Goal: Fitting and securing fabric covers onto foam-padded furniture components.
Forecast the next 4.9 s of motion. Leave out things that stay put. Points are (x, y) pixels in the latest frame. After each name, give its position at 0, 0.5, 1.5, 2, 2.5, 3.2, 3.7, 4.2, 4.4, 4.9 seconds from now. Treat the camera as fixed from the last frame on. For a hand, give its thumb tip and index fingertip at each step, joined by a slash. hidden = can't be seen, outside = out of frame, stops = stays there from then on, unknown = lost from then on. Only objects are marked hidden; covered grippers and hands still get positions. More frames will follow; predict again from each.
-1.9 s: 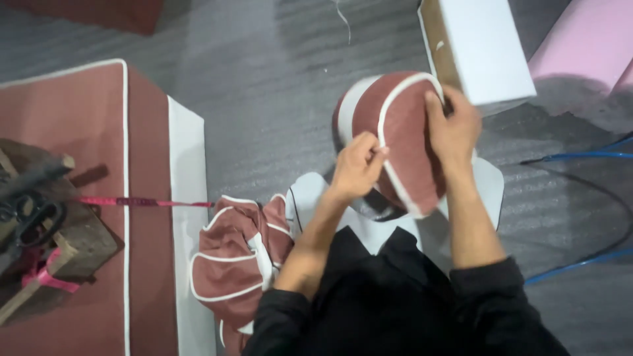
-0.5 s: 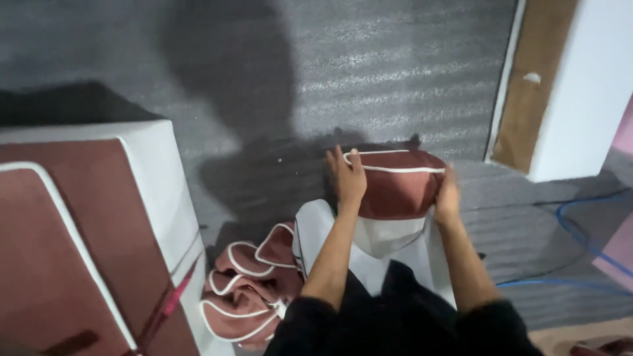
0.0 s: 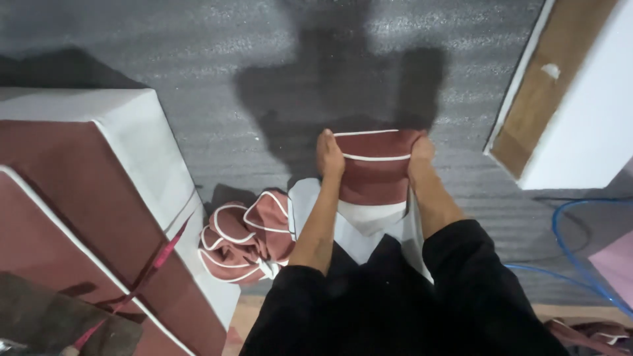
padded armrest with red and white piped cover: (376, 183) (369, 182) (385, 199) (391, 216) (411, 234) (374, 227) (359, 206) (362, 203) (365, 197) (367, 183)
left hand: (326, 133)/(326, 131) (390, 146)/(382, 139) (410, 175)/(399, 149) (356, 176)/(347, 168) (385, 272)/(360, 231) (378, 241)/(358, 213) (312, 153)/(323, 158) (318, 158)/(325, 161) (319, 158)/(325, 159) (319, 145)/(325, 154)
right hand: (424, 130)/(419, 138) (421, 129)/(421, 137) (446, 177)/(449, 168) (428, 185)/(436, 183) (474, 177)/(457, 163) (433, 173)/(418, 172) (406, 194)/(404, 187) (386, 147)/(373, 157) (386, 155)/(377, 155) (358, 175)/(343, 147)

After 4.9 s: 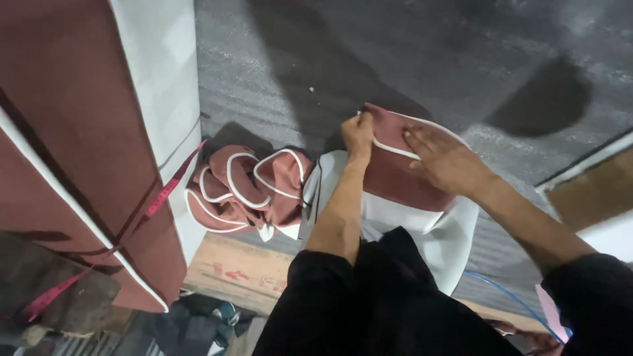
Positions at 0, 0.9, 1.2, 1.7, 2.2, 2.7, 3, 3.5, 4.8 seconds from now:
padded armrest with red and white piped cover: (408, 173) (404, 179) (393, 174) (406, 176) (397, 179) (411, 170) (408, 161) (414, 162) (432, 289)
left hand: (365, 113)/(366, 124) (372, 102)/(375, 115) (358, 92)/(368, 112) (355, 87)/(364, 105) (345, 132)/(344, 143) (351, 119)/(360, 133) (351, 118)/(359, 135) (358, 99)/(366, 112) (362, 268)/(362, 236)
right hand: (412, 166)/(407, 132) (435, 182)/(469, 167) (367, 197)/(386, 170) (376, 186)/(391, 161) (377, 190)/(396, 167) (465, 198)/(472, 173) (405, 190)/(433, 171) (388, 193)/(435, 185) (470, 303)/(463, 272)

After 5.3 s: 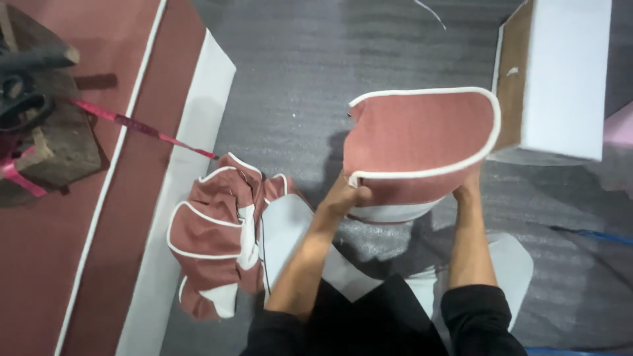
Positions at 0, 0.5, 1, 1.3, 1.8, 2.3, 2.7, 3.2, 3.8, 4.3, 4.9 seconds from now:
padded armrest with red and white piped cover: (417, 148) (366, 196) (378, 189) (366, 184) (365, 176) (371, 186) (364, 172) (370, 192) (362, 170) (363, 175) (362, 177)
left hand: (370, 185)/(368, 167) (326, 146)/(328, 159) (345, 147)/(346, 159) (331, 157)/(334, 170) (328, 169)/(332, 177) (321, 164)/(326, 170) (322, 163)/(326, 171) (321, 167)/(326, 172) (321, 163)/(326, 169) (320, 165)/(324, 171) (317, 163)/(320, 170)
right hand: (456, 148)/(467, 131) (409, 168)/(402, 181) (412, 136)/(398, 144) (386, 137)/(378, 144) (364, 152)/(359, 145) (345, 146)/(341, 144) (361, 145)/(355, 141) (361, 139)/(361, 134) (368, 143)/(369, 131) (338, 152)/(339, 143) (389, 124)/(381, 135)

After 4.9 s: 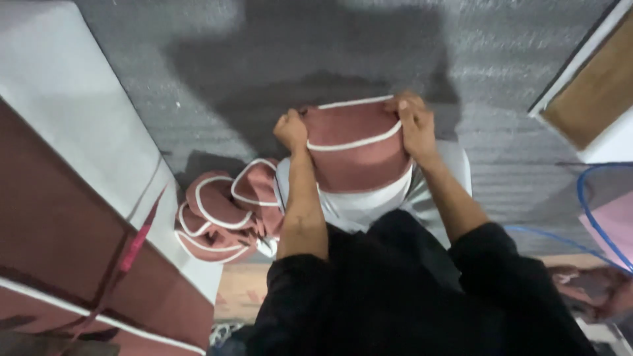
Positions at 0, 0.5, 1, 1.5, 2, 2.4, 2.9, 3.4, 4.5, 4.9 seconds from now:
padded armrest with red and white piped cover: (360, 158) (357, 159) (355, 160) (354, 155) (366, 156) (359, 153) (362, 133) (359, 130) (368, 151) (372, 150)
left hand: (291, 109)/(297, 117) (290, 104)/(296, 111) (286, 103)/(292, 111) (289, 104)/(294, 108) (293, 111)/(318, 107) (299, 124)/(311, 137) (297, 100)/(313, 110) (301, 99)/(304, 99) (294, 123)/(316, 115) (311, 84)/(311, 90)
right hand: (405, 101)/(389, 106) (370, 128)/(386, 130) (387, 91)/(394, 104) (354, 167)/(406, 136) (332, 165)/(370, 114) (335, 159)/(375, 113) (410, 129)/(423, 105) (312, 154)/(302, 126) (328, 172)/(323, 147) (414, 86)/(399, 89)

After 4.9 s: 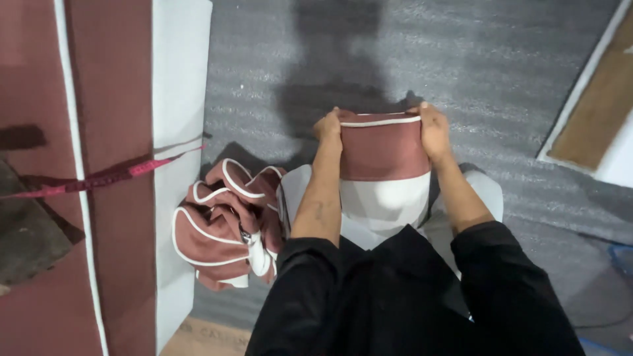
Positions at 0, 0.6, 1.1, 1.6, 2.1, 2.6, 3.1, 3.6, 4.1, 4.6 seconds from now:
padded armrest with red and white piped cover: (384, 170) (394, 165) (395, 160) (395, 161) (389, 147) (374, 154) (377, 196) (412, 273) (411, 344) (424, 333)
left hand: (337, 106)/(336, 115) (336, 110)/(338, 117) (333, 107)/(340, 115) (336, 104)/(345, 106) (337, 129)/(343, 125) (365, 148)/(332, 136) (349, 172)/(338, 154) (338, 218)/(364, 187) outside/(380, 305) (415, 352)/(396, 293)
right hand: (429, 106)/(415, 111) (363, 129)/(361, 121) (367, 135)/(363, 127) (337, 134)/(339, 113) (355, 187)/(358, 161) (382, 188)/(422, 161) (431, 183)/(419, 172) (517, 291)/(489, 243) (497, 327)/(482, 283) (529, 287)/(490, 281)

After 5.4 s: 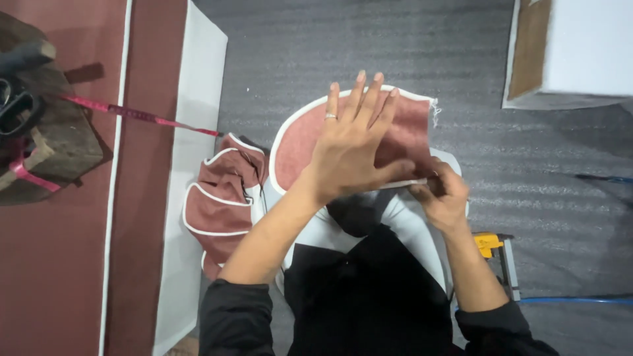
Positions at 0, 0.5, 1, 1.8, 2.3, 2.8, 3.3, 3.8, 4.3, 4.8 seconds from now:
padded armrest with red and white piped cover: (354, 146) (350, 146) (346, 146) (348, 145) (344, 145) (350, 139) (347, 134) (348, 143) (356, 147) (362, 143)
black-handled scissors: (13, 107) (13, 107) (13, 107) (13, 107) (13, 107) (13, 107) (13, 107) (13, 107) (13, 107) outside
left hand: (411, 162)/(393, 93) (410, 180)/(386, 108) (404, 170)/(377, 116) (403, 172)/(384, 117) (405, 167)/(373, 127) (411, 177)/(375, 125) (400, 170)/(402, 161) (393, 184)/(393, 162) (40, 129)/outside (20, 142)/(2, 127)
right hand: (412, 186)/(422, 164) (406, 169)/(400, 166) (392, 171)/(386, 168) (398, 160)/(400, 168) (382, 165)/(386, 169) (412, 139)/(411, 143) (410, 170)/(412, 156) (420, 163)/(423, 157) (416, 175)/(419, 173) (427, 178)/(432, 175)

